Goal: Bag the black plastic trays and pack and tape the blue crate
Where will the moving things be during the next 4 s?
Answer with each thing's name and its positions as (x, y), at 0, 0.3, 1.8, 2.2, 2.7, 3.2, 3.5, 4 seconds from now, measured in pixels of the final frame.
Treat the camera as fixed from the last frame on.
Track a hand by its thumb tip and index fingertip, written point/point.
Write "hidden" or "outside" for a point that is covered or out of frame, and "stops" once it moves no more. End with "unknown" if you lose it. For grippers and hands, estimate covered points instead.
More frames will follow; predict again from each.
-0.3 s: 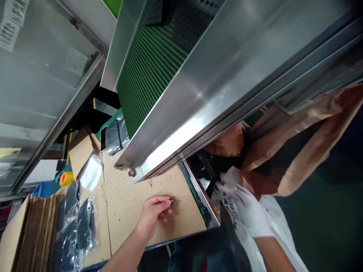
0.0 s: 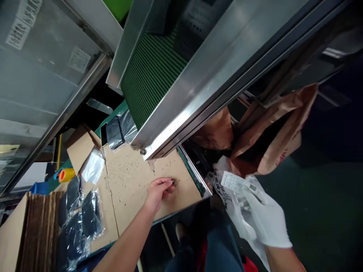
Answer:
white printed label: (234, 183) outside hidden hidden hidden hidden hidden hidden

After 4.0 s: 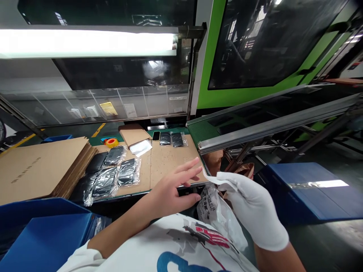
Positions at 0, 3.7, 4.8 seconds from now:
white printed label: (217, 180) (219, 226) (175, 184)
left hand: (198, 197)/(206, 168) (214, 222)/(215, 223) (175, 193)/(178, 196)

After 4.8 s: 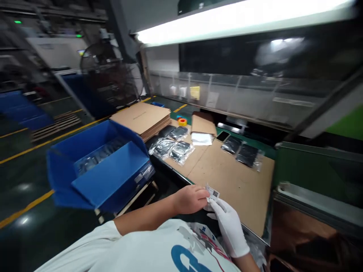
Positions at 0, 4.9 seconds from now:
white printed label: (212, 194) (149, 167)
left hand: (206, 202)/(208, 208) (147, 170)/(144, 170)

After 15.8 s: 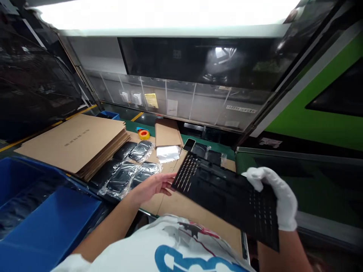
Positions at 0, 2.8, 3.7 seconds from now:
black perforated plastic tray: hidden (186, 188) (192, 206)
clear plastic bag: hidden (171, 151) (178, 174)
left hand: (163, 178)/(173, 178) (170, 152)/(169, 153) (177, 178)/(176, 180)

